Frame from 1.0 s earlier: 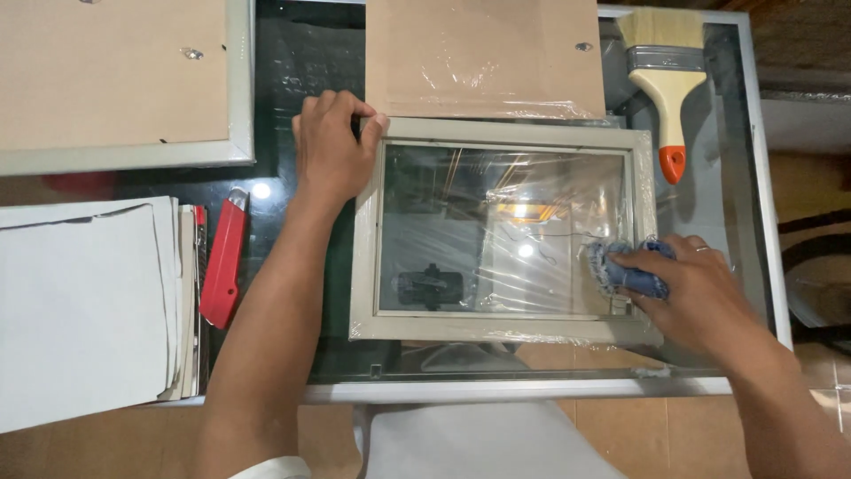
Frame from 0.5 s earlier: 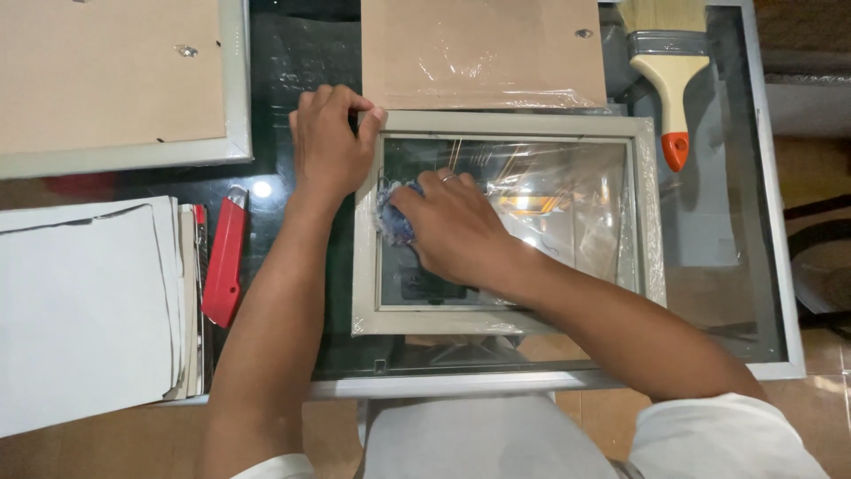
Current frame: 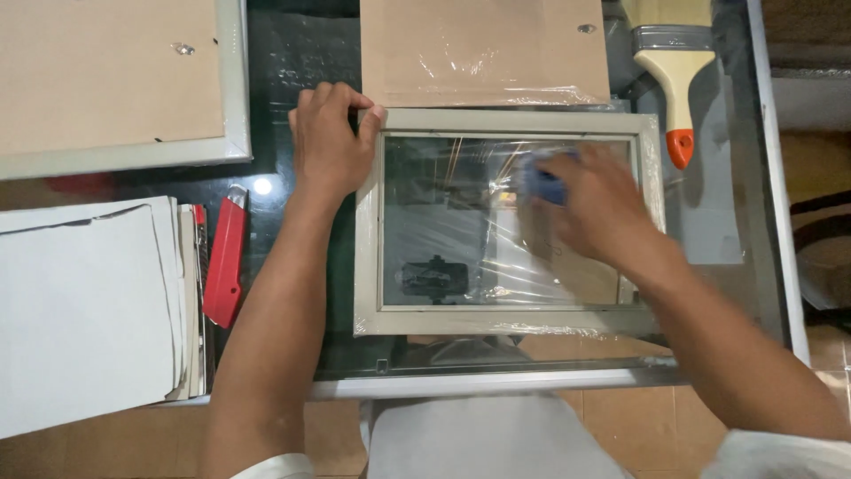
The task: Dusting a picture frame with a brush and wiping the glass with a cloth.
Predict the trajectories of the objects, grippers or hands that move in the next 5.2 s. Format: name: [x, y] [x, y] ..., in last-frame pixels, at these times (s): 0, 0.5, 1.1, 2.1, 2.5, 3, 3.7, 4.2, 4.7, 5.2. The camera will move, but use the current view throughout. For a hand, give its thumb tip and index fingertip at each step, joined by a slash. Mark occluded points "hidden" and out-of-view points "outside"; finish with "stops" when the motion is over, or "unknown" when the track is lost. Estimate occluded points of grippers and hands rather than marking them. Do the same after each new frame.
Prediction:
blue cloth: [543, 181] [559, 158] [601, 274] [461, 218] [588, 179] [399, 153] [401, 152] [628, 168] [506, 261] [610, 247]
right hand: [545, 204]/[539, 163] [566, 183]/[562, 148] [622, 307]/[586, 265] [469, 250]/[457, 212] [586, 209]/[582, 175] [410, 176]/[404, 157] [418, 171]/[406, 148] [633, 190]/[624, 160] [534, 288]/[493, 251] [620, 266]/[599, 240]

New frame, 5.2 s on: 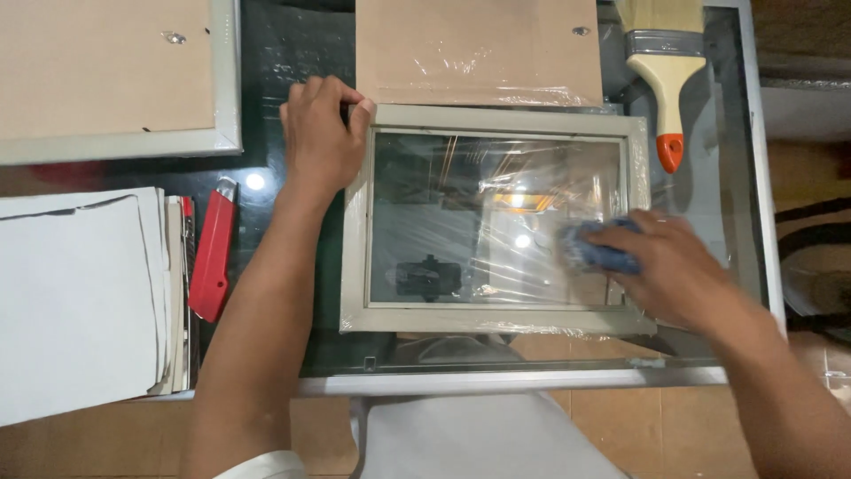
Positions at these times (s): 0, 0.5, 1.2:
blue cloth: [598, 249] [390, 211] [421, 200]
right hand: [608, 268]/[588, 242] [419, 226]/[402, 207] [444, 232]/[421, 190]

